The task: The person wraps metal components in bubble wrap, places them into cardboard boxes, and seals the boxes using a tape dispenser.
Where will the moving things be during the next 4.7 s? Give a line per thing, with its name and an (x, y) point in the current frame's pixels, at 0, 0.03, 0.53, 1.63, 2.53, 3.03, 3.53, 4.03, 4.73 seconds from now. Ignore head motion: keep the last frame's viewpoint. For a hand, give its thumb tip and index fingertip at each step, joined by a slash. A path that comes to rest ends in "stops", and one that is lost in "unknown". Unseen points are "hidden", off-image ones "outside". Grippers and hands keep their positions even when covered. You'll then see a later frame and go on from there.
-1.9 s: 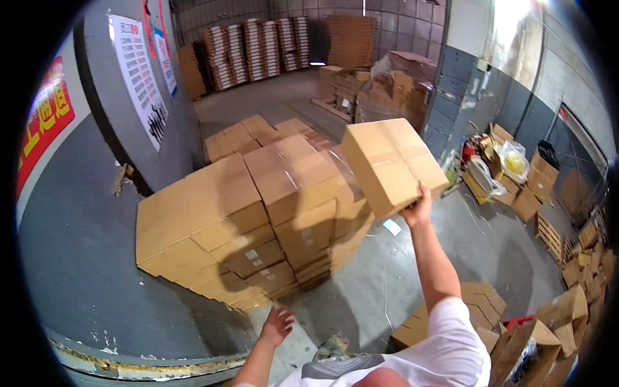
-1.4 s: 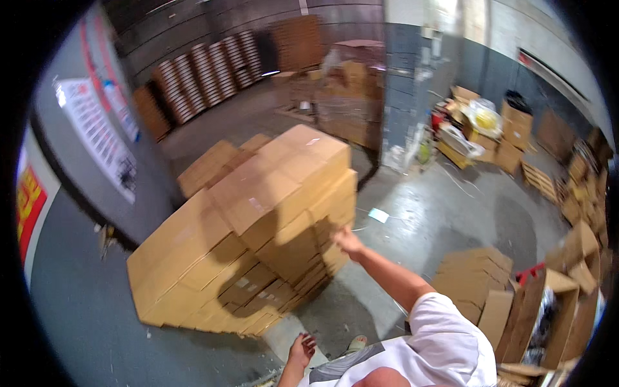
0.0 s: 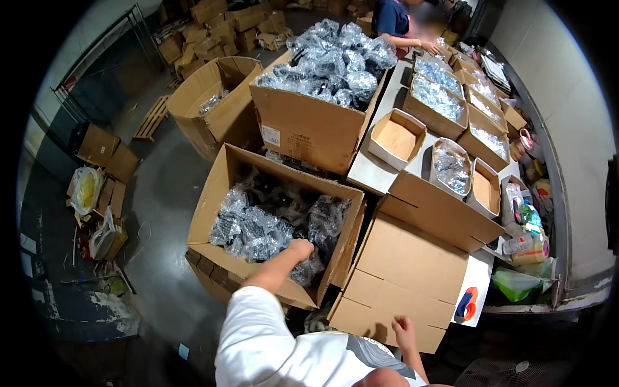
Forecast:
bubble-wrapped metal part: hidden hidden (416, 245) (424, 236) stops
bubble-wrapped metal part: hidden hidden (331, 205) (431, 266) (414, 251) stops
bubble-wrapped metal part: hidden hidden hidden hidden (317, 215) (353, 256) (410, 278) (406, 261) (408, 263)
bubble-wrapped metal part: hidden hidden hidden hidden hidden (334, 284) (386, 303) (419, 288) (405, 281)
left hand: (311, 251)/(310, 251) (313, 250)/(311, 250) (339, 212)/(341, 209) (339, 216)/(339, 207) (317, 216)/(310, 215) (336, 285)/(338, 268) (377, 297)/(375, 291) (397, 265)/(399, 256) (403, 291)/(406, 281)
right hand: (392, 324)/(395, 320) (390, 320)/(393, 314) (423, 245)/(411, 241) (424, 272)/(428, 266) (372, 296)/(378, 287) (363, 271)/(364, 257) (395, 275)/(393, 262) (402, 287)/(402, 283) (474, 206)/(466, 207)

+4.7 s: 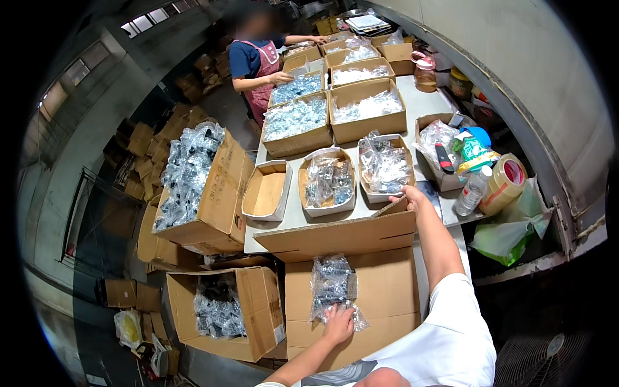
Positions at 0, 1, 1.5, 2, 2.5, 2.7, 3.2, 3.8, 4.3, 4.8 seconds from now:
fold-up cardboard box: (353, 300) (353, 300) (353, 300) (352, 309) (335, 294) (342, 287) (353, 290) (343, 293) (351, 295) (342, 302)
blue and orange tape dispenser: (438, 302) (438, 302) (438, 302) (438, 302) (438, 302) (438, 302) (446, 298) (343, 305) (348, 325) (351, 319)
white cardboard tray: (386, 167) (418, 284) (370, 279) (441, 244) (373, 155) stops
clear bags of metal hardware: (384, 164) (405, 296) (378, 295) (355, 292) (355, 292) hidden hidden hidden hidden hidden
left hand: (351, 321)/(352, 311) (321, 293)/(318, 283) (320, 309)/(307, 296) (337, 375)/(349, 365) (337, 298)/(318, 264) (337, 284)/(316, 253) (338, 300)/(337, 288) (338, 277)/(342, 282) (343, 252)/(337, 253) (335, 302)/(329, 278)
right hand: (396, 188)/(390, 194) (439, 324)/(444, 311) (374, 316)/(386, 311) (431, 301)/(458, 295) (349, 236)/(357, 209) (347, 288)/(354, 258) (434, 306)/(440, 298) (337, 323)/(349, 311) (339, 343)/(354, 333) (340, 337)/(356, 324)

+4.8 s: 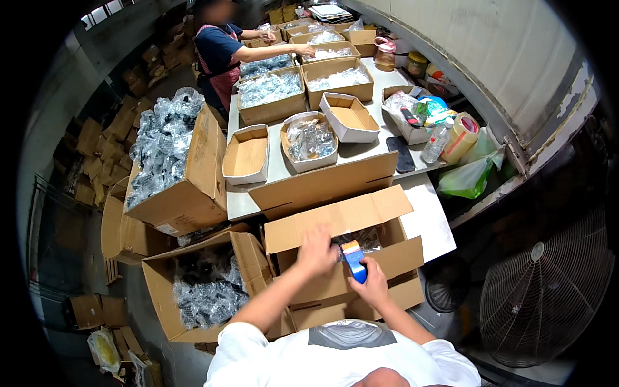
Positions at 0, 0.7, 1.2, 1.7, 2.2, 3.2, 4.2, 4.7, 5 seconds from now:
fold-up cardboard box: (342, 247) (341, 240) (340, 233) (337, 234) (327, 236) (328, 250) (347, 242) (342, 245) (347, 242)
blue and orange tape dispenser: (354, 261) (355, 261) (362, 289) (370, 249) (363, 225) (363, 225) (356, 223) (317, 246) (333, 241)
left hand: (335, 248)/(325, 225) (342, 276)/(333, 238) (343, 268)/(329, 229) (355, 263)/(351, 242) (327, 274)/(296, 279) (312, 276)/(288, 291) (321, 250)/(311, 255) (281, 261)/(296, 259) (295, 257)/(301, 256)
right hand: (351, 278)/(364, 261) (351, 279)/(363, 257) (359, 303)/(365, 282) (367, 265)/(369, 243) (301, 218)/(293, 205) (283, 225)/(275, 223) (361, 245)/(355, 230) (331, 255)/(312, 241) (345, 245)/(324, 240)

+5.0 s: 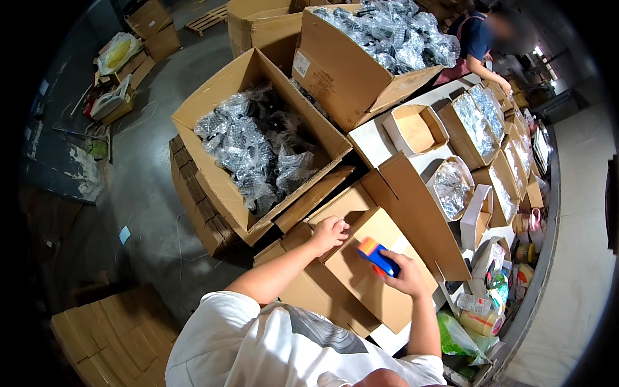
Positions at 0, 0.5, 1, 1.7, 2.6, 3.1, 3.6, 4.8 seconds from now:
fold-up cardboard box: (379, 269) (383, 267) (375, 268) (367, 291) (341, 283) (332, 285) (323, 283) (319, 266)
blue and orange tape dispenser: (378, 257) (377, 261) (401, 289) (382, 295) (382, 295) (382, 295) (384, 326) (421, 316)
left hand: (342, 222)/(345, 227) (352, 231)/(343, 232) (375, 211)/(372, 204) (401, 283)/(399, 281) (368, 288)/(363, 280) (365, 284)/(366, 281) (357, 293)/(352, 290) (345, 328)/(348, 307)
right hand: (386, 275)/(383, 253) (386, 279)/(382, 256) (410, 295)/(420, 275) (410, 325)/(414, 317) (374, 307)/(386, 311) (355, 318)/(345, 307) (388, 333)/(384, 330) (414, 317)/(417, 322)

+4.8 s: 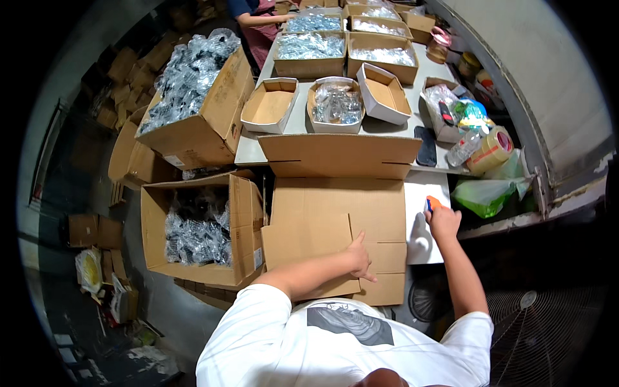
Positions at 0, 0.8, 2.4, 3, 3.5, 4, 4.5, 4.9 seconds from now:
blue and orange tape dispenser: (432, 209) (429, 237) stops
bubble-wrapped metal part: hidden hidden hidden hidden hidden hidden (255, 217) (220, 225)
bubble-wrapped metal part: hidden hidden hidden hidden hidden (255, 247) (236, 249) (214, 252)
left hand: (374, 281)/(366, 262) (264, 271)/(273, 261) outside (236, 337)/(222, 336) (234, 256)/(239, 250) (250, 252)/(252, 244) (262, 227)/(266, 227) (224, 249)/(232, 221)
right hand: (427, 216)/(436, 217) (349, 249)/(340, 249) outside (303, 298)/(302, 289) (337, 293)/(339, 286) (313, 279)/(317, 272) (299, 276)/(304, 269) (273, 266)/(277, 245)

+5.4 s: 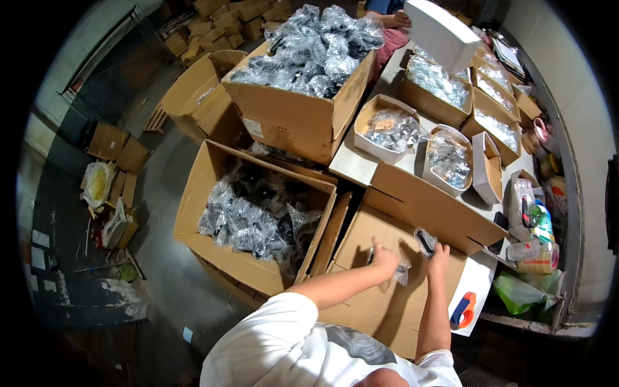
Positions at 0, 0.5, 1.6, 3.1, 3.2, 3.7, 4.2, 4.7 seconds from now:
white cardboard tray: (448, 160) (448, 160) (448, 160) (440, 160) (435, 156) (456, 145) (480, 280) (438, 270)
bubble-wrapped metal part: (391, 265) (396, 252) stops
bubble-wrapped metal part: hidden (305, 220) (300, 220) (391, 272) (387, 273) (396, 275) stops
left hand: (390, 274)/(388, 265) (295, 218)/(292, 207) (298, 222)/(303, 221) (382, 290)/(390, 269) (379, 283)/(387, 264) (384, 278)/(393, 258) (391, 257)/(380, 228) (398, 248)/(389, 223)
right hand: (430, 256)/(435, 245) (415, 291)/(422, 284) (334, 295)/(339, 286) (440, 174)/(436, 175) (432, 171)/(431, 171) (446, 177)/(445, 177) (464, 325)/(473, 304) (421, 301)/(441, 300)

